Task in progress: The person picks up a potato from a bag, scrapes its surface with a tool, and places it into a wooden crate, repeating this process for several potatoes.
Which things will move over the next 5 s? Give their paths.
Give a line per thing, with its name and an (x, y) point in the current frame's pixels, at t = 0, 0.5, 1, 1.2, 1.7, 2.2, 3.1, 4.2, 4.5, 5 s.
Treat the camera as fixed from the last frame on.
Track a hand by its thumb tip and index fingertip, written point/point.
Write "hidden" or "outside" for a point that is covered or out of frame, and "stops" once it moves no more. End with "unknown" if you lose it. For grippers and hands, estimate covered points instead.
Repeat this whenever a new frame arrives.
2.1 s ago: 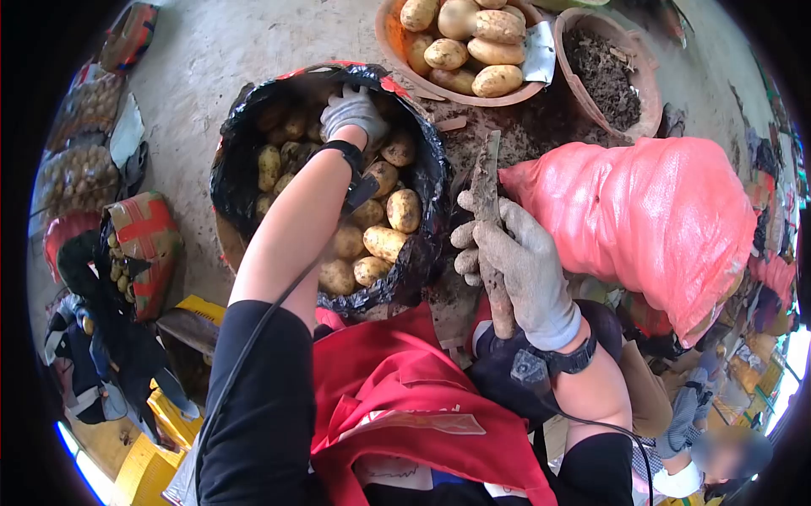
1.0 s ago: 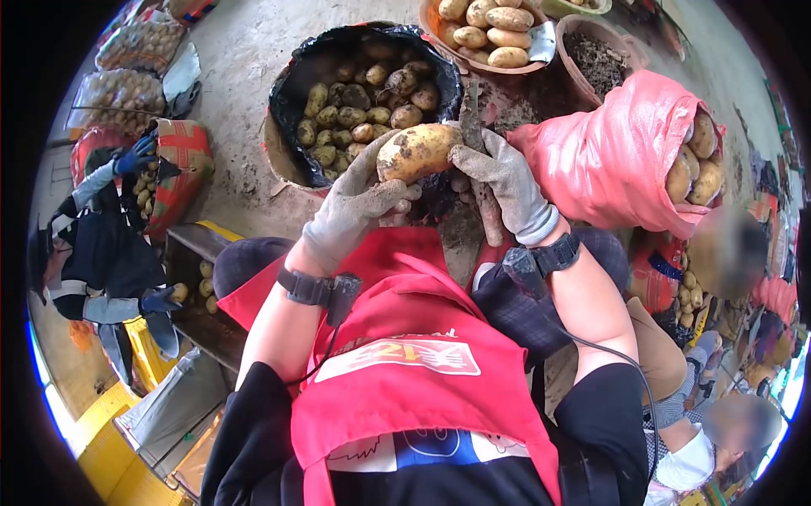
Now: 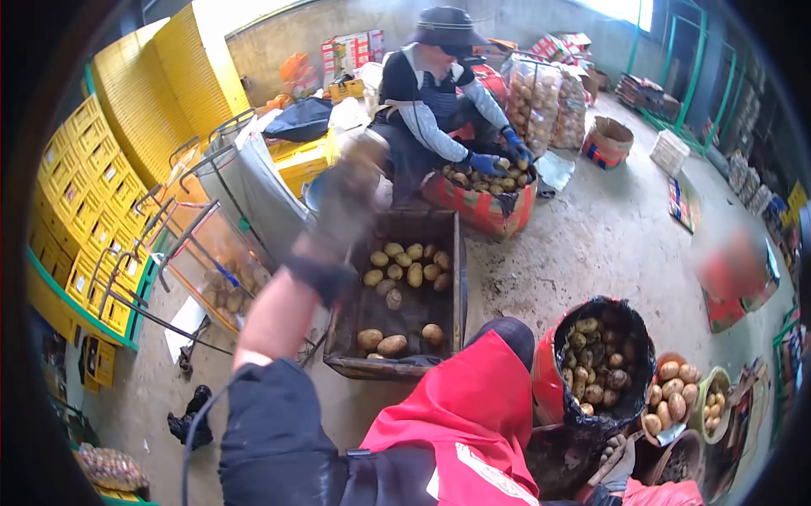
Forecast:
dirty scraping knife: (637, 452) (643, 448) (648, 444) (651, 447) (657, 441) (638, 444) (636, 450) (638, 451) (639, 452) (631, 435)
muddy potato with a root: hidden hidden hidden hidden hidden (636, 412) (623, 437) (628, 434) (631, 436) (612, 434)
left hand: (343, 161)/(359, 159) (362, 166)/(369, 169) (581, 251)/(588, 254) (622, 336)/(619, 327) (615, 384)/(628, 375) (628, 422)/(644, 398) (628, 419)/(627, 432) (615, 439)/(624, 426) (629, 427)/(633, 434) (627, 414)/(625, 424)
right hand: (633, 438)/(621, 435) (629, 426)/(619, 423) (661, 436)/(659, 426) (663, 438)/(656, 431) (662, 436)/(655, 431) (649, 432)/(638, 428) (638, 444)/(632, 444) (643, 442)/(636, 438) (640, 444)/(634, 435) (623, 446)/(620, 451)

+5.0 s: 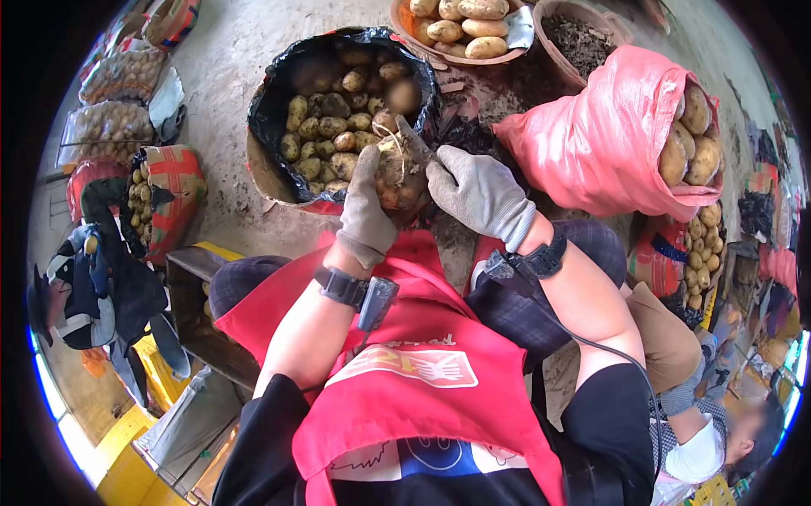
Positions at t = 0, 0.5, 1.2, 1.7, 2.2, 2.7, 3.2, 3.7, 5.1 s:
dirty scraping knife: (419, 145) (392, 191) (424, 142) (392, 195) (403, 204) (414, 182) (426, 160) (429, 155) (450, 129)
muddy potato with a root: (400, 177) (394, 162) (391, 160) (391, 160) (383, 158) (401, 174) (396, 180) (397, 164) (381, 177)
left hand: (369, 148)/(401, 141) (364, 143)/(403, 142) (352, 137)/(390, 134) (355, 139)/(395, 136) (346, 138)/(390, 128) (369, 158)/(389, 142) (371, 167)/(388, 142) (410, 173)/(392, 135) (347, 152)/(386, 139)
right hand: (430, 171)/(443, 172) (408, 205)/(425, 202) (432, 163)/(448, 168) (411, 213)/(425, 211) (413, 205)/(430, 202) (417, 198)/(435, 200) (431, 179)/(448, 184) (434, 170)/(451, 175) (444, 153)/(447, 166)

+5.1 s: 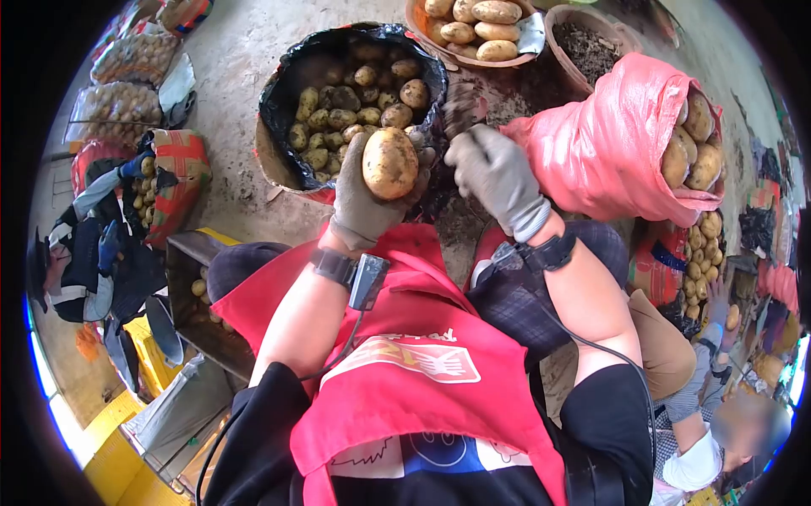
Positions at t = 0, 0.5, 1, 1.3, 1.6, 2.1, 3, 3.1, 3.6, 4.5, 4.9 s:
dirty scraping knife: (461, 120) (475, 140) (469, 133) (482, 92) (494, 74) (474, 104) (468, 139) (469, 136) (502, 100) (482, 102) (482, 91)
muddy potato with a root: (390, 163) (156, 293) hidden hidden hidden hidden hidden hidden hidden hidden hidden
smaller yellow potato: hidden hidden hidden hidden hidden (397, 71) (415, 135) (423, 134) hidden hidden hidden
left hand: (358, 137)/(398, 128) (154, 286)/(155, 260) (174, 277)/(177, 265) (309, 75)/(302, 72) (376, 73)/(357, 62) (373, 66)/(400, 66) (414, 168)/(401, 108) (418, 161)/(407, 104) (384, 85)/(380, 82) (408, 76)/(397, 69) (404, 67)/(402, 69)
right hand: (454, 142)/(455, 156) (459, 144)/(466, 167) (450, 126)/(451, 144) (468, 87)/(457, 99) (479, 81)/(471, 87) (459, 89)/(448, 104) (435, 139)/(435, 122) (438, 133)/(438, 117) (490, 82)/(479, 86) (465, 97)/(455, 99) (464, 90)/(456, 95)

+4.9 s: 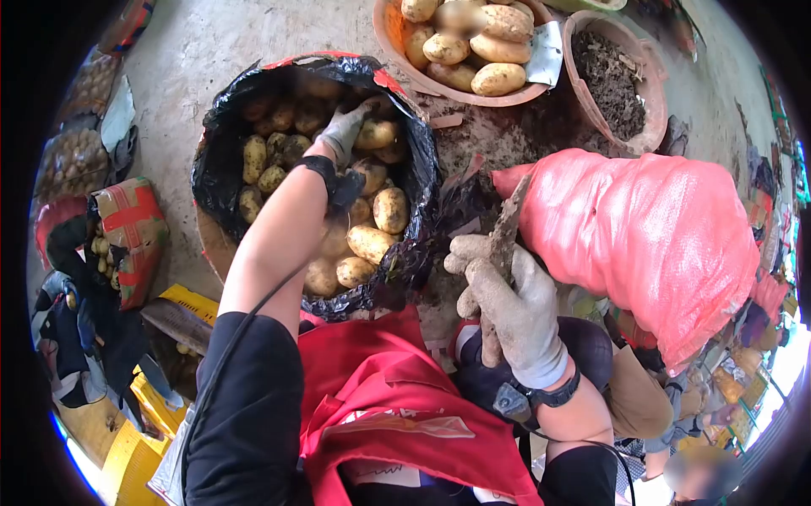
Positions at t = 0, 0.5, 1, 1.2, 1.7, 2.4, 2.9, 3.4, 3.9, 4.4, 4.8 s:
dirty scraping knife: (499, 259) (481, 273) (500, 267) (483, 330) (481, 410) (497, 410) (485, 449) (482, 425) (431, 404) (455, 390) (435, 404)
smaller yellow potato: hidden hidden (350, 224) (358, 332) (393, 465) (422, 455) (326, 394) (402, 437) (413, 412) (406, 426) (415, 417)
oval dirt-patched potato: hidden hidden (381, 158) (400, 265) (407, 430) (427, 428) (422, 452) (417, 420) (419, 378) (415, 396) (430, 385)
left hand: (372, 105)/(371, 102) (381, 96)/(376, 91) (340, 165)/(395, 163) (374, 305)/(398, 213) (404, 474)/(399, 387) (440, 442)/(410, 399) (339, 421)/(321, 366) (364, 426)/(415, 388) (382, 404)/(407, 355) (382, 418)/(426, 376) (394, 403)/(429, 363)
right hand: (474, 265)/(459, 249) (452, 275)/(443, 255) (475, 264)/(470, 235) (462, 305)/(455, 270) (452, 425)/(439, 401) (474, 425)/(461, 406) (459, 466)/(428, 429) (449, 450)/(430, 407) (444, 419)/(459, 401) (464, 408)/(478, 391) (453, 415)/(467, 401)

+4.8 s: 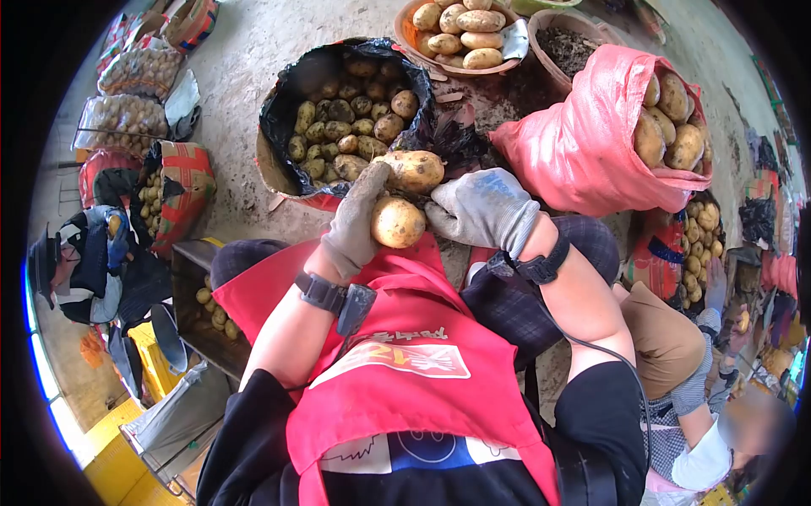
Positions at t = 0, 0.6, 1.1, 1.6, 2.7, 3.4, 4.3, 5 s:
dirty scraping knife: (416, 199) (414, 190) (431, 173) (454, 110) (471, 148) (438, 209) (391, 182) (463, 132)
smaller yellow potato: (398, 223) (395, 215) (386, 211) (387, 230) (394, 232) hidden hidden hidden
oval dirt-patched potato: (411, 172) (405, 165) (401, 158) (401, 176) (391, 166) hidden hidden hidden
left hand: (377, 164)/(412, 164) (374, 166)/(404, 159) (365, 158)/(405, 158) (391, 188)/(397, 159) (389, 187)/(386, 147) (198, 301)/(186, 287) (224, 327)/(226, 313) (166, 312)/(162, 293)
right hand: (432, 210)/(448, 212) (437, 201)/(456, 204) (436, 182)/(449, 188) (437, 157)/(437, 148) (436, 154)/(428, 147) (433, 230)/(429, 216) (406, 200)/(408, 175) (444, 175)/(445, 155)

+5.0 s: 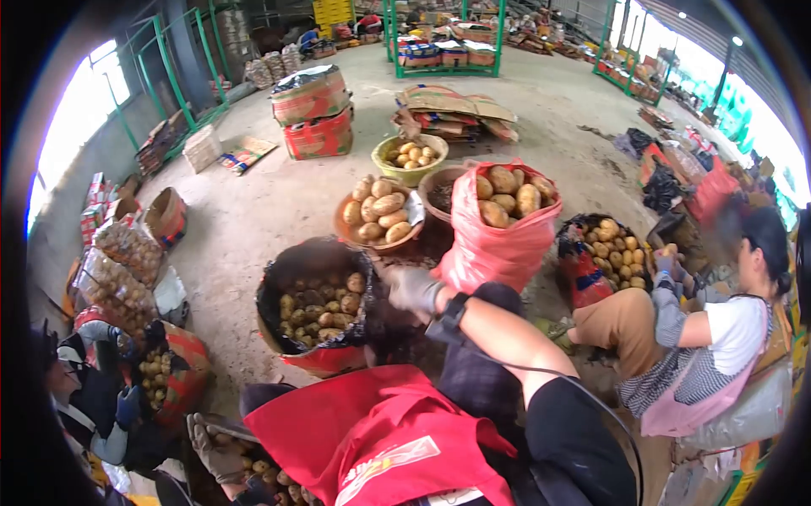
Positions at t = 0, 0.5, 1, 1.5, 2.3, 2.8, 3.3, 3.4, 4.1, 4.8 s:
dirty scraping knife: (396, 267) (425, 215) (429, 198) (425, 215) (413, 209) (392, 251) (380, 276) (377, 272) (370, 278) (367, 286)
large round potato: hidden hidden hidden hidden hidden (345, 269) (352, 294) (353, 297) (355, 290) (353, 288)
left hand: (197, 429)/(193, 416) (253, 335)/(253, 325) (363, 319)/(361, 312) (344, 304)/(338, 296) (362, 287)/(350, 273) (342, 274)/(350, 269) (347, 294)/(347, 287) (356, 301)/(357, 289) (335, 286)/(358, 283) (356, 288)/(361, 283)
right hand: (394, 293)/(391, 284) (421, 184)/(410, 186) (422, 188)/(418, 188) (421, 198)/(416, 198) (408, 204)/(404, 206) (386, 253)/(379, 255) (373, 273)/(368, 279) (375, 272)/(371, 279) (380, 279)/(389, 282) (376, 285)/(386, 287)

